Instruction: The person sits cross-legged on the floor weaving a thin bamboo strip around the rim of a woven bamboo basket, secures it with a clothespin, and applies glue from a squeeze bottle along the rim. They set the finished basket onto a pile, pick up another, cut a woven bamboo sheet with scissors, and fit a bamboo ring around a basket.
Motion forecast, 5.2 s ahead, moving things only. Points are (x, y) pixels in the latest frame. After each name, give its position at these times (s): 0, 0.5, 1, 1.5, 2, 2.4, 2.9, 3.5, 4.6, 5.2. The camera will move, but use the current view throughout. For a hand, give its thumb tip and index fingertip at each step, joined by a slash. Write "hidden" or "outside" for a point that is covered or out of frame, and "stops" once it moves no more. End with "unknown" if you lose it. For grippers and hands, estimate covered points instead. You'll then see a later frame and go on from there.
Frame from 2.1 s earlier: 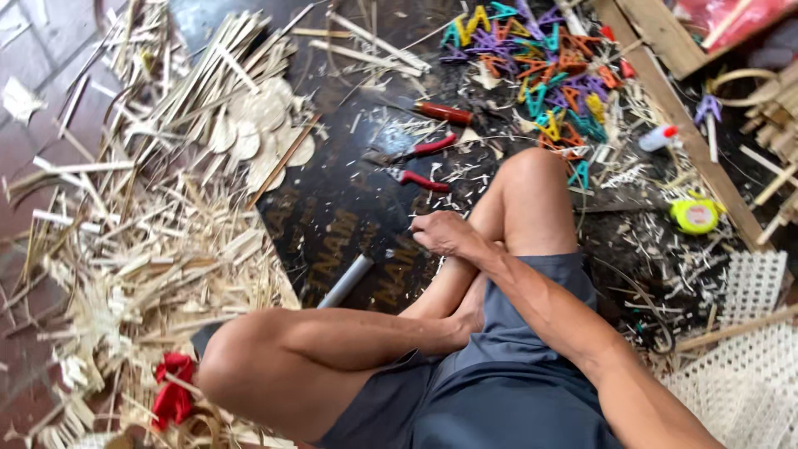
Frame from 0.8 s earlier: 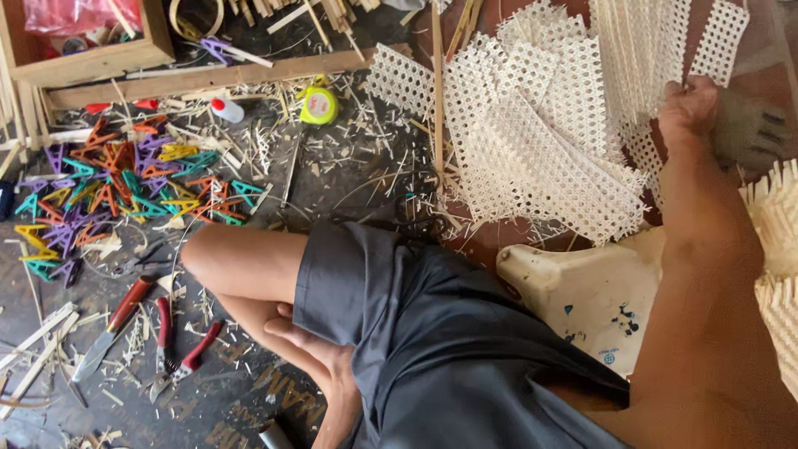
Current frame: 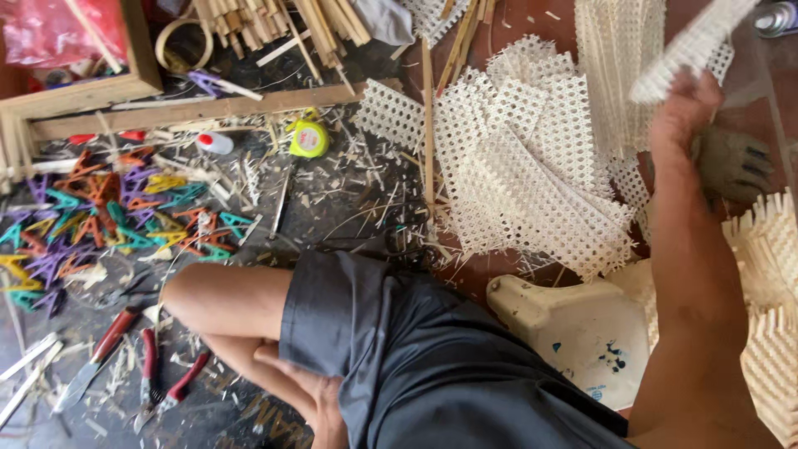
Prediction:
woven bamboo sheet strip: (692, 47) (222, 437) outside (216, 436) (207, 389) (163, 408) (229, 404) outside outside outside
large dark metal scissors: (403, 237) (403, 237) (403, 237) (403, 237) (403, 237) (369, 197) (153, 339) (108, 414) outside (166, 440)
left hand: (275, 345)/(270, 329) (224, 417)/(165, 447) outside (257, 374)/(257, 365) (229, 361)/(228, 336) (209, 381)/(203, 366) outside/(269, 434) (227, 413)/(219, 405) outside (207, 447)/(205, 425)
right hand: (686, 55)/(675, 54) (276, 435)/(280, 429) (187, 342)/(173, 335) (382, 151)/(380, 146) (414, 206)/(381, 179) (411, 188)/(398, 155) (278, 278)/(244, 265) (217, 382)/(200, 360) (248, 403)/(235, 396) (239, 399)/(229, 398)

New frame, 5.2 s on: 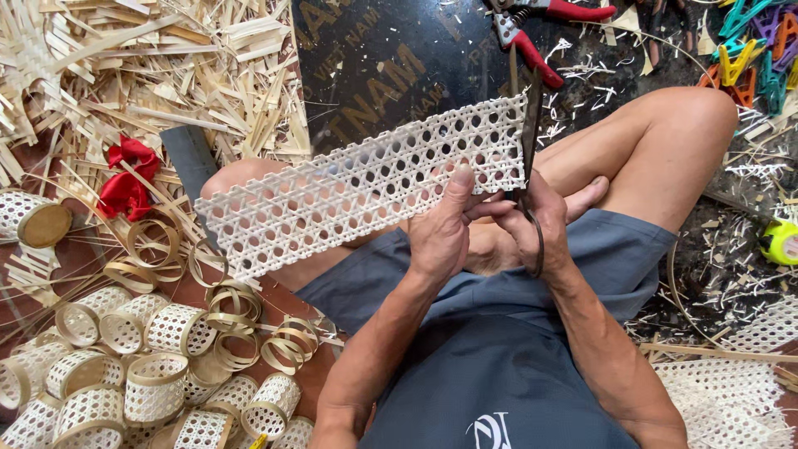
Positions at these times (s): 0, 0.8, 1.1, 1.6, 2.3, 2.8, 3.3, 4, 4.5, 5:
woven bamboo sheet strip: (368, 185) (356, 182) (389, 163) (467, 180) (357, 216) (386, 222) (379, 232) (376, 217) (379, 221) (382, 229)
large dark metal scissors: (529, 168) (672, 171) (740, 214) (729, 196) stops
left hand: (459, 170)/(474, 158) (429, 188)/(439, 184) (452, 200)/(455, 202) (513, 201)/(530, 195) (333, 193)/(327, 166) (363, 245)/(380, 203) (407, 276)/(348, 202) (364, 228)/(347, 189) (361, 223)/(358, 190) (365, 233)/(362, 202)
right hand: (499, 204)/(492, 182) (621, 211)/(632, 185) (699, 231)/(749, 221) (594, 238)/(590, 195) (397, 224)/(389, 204) (405, 183)/(386, 183) (400, 231)/(385, 209) (396, 228)/(388, 194) (392, 229)/(384, 192) (383, 247)/(363, 235)

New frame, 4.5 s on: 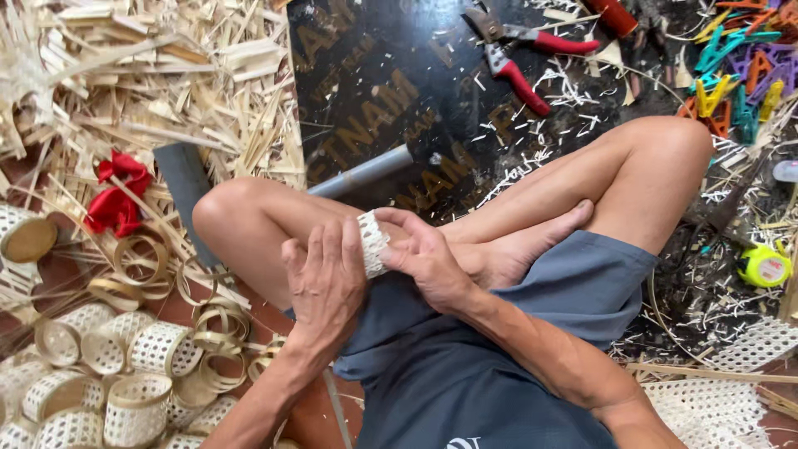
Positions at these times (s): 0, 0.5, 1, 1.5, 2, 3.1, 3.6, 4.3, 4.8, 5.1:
woven bamboo sheet strip: (370, 244) (373, 253) (372, 247) (368, 234) (362, 230) (299, 280) (264, 335) (238, 301) (310, 235) (368, 213)
thin bamboo ring: (197, 282) (197, 282) (197, 282) (197, 282) (197, 282) (197, 282) (197, 282) (173, 213) (419, 146) (391, 208)
left hand: (352, 247)/(350, 215) (356, 257)/(353, 226) (356, 249)/(351, 221) (362, 238)/(354, 206) (354, 231)/(346, 203) (330, 317)/(276, 255) (286, 362)/(247, 317) (274, 327)/(211, 281) (350, 263)/(262, 211) (401, 235)/(322, 189)
right hand: (383, 253)/(376, 215) (374, 270)/(354, 258) (383, 254)/(362, 242) (378, 234)/(358, 224) (375, 227)/(363, 234) (266, 139)/(266, 135) (218, 261)/(219, 257) (205, 213)/(200, 209) (398, 124)/(388, 112) (417, 179)/(402, 162)

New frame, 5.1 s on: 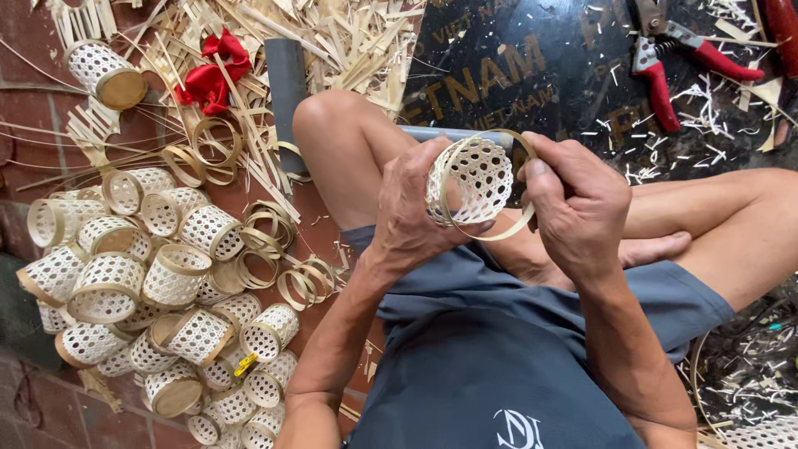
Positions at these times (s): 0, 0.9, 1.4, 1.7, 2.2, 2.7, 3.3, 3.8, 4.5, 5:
woven bamboo sheet strip: (470, 182) (468, 197) (469, 198) (472, 200) (471, 201) (467, 201) (466, 209) (477, 196) (599, 123) (578, 123)
thin bamboo ring: (490, 185) (544, 179) (590, 188) (564, 222) (507, 225) (466, 202) (462, 208) (488, 182) (596, 124) (571, 125)
left hand: (489, 215)/(439, 142) (485, 233)/(440, 159) (486, 232)/(440, 165) (488, 227)/(446, 166) (487, 225)/(448, 167) (486, 227)/(439, 170) (469, 244)/(438, 173) (472, 245)/(465, 145) (582, 110)/(581, 109) (464, 105)/(455, 77)
right hand: (536, 165)/(525, 142) (581, 211)/(601, 162) (628, 197)/(643, 163) (618, 230)/(615, 200) (552, 227)/(555, 190) (505, 200)/(497, 176) (487, 216)/(495, 188) (511, 212)/(512, 202) (633, 119)/(613, 123) (662, 108)/(653, 102)

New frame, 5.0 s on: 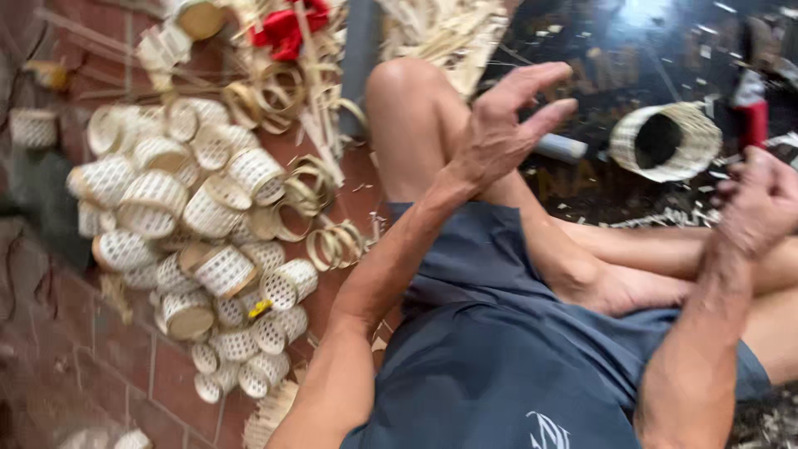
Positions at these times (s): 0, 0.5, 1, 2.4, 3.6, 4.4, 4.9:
thin bamboo ring: (349, 121) (341, 125) (533, 148) (615, 337) (622, 307) (629, 305) (655, 209)
left hand: (547, 109)/(545, 77) (331, 99)/(339, 90) (495, 121)/(500, 94) (594, 300)/(588, 318) (577, 262)/(576, 282) (593, 321)/(617, 317) (623, 179)/(634, 158)
right hand: (751, 160)/(743, 152) (760, 162)/(750, 152) (619, 208)/(635, 173) (660, 332)/(667, 305) (688, 295)/(665, 274) (647, 270)/(644, 255) (687, 207)/(701, 198)

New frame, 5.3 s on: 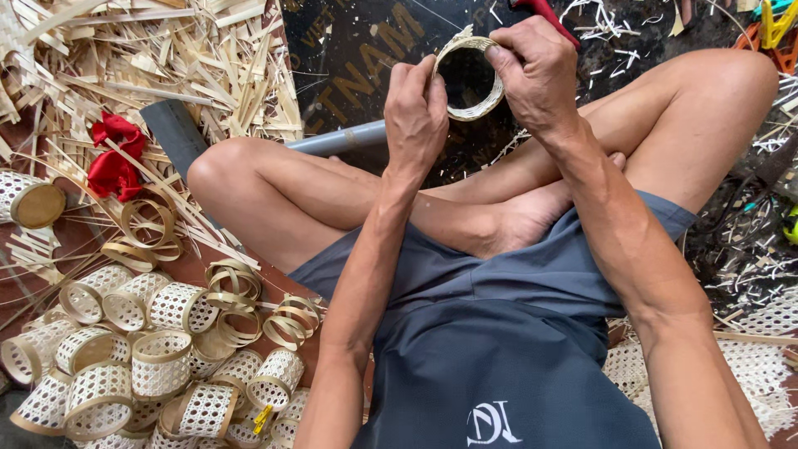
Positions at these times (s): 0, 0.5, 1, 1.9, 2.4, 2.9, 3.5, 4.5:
left hand: (437, 75)/(433, 55) (457, 49)/(461, 31) (440, 39)/(457, 39) (453, 33)/(467, 15) (455, 67)/(449, 30) (448, 60)/(446, 55) (466, 35)/(464, 41) (463, 46)/(459, 50)
right hand: (496, 50)/(496, 40) (486, 39)/(491, 32) (484, 42)/(484, 45) (486, 37)/(493, 41) (490, 57)/(500, 38) (503, 53)/(504, 50) (494, 41)/(492, 41) (486, 36)/(486, 30)

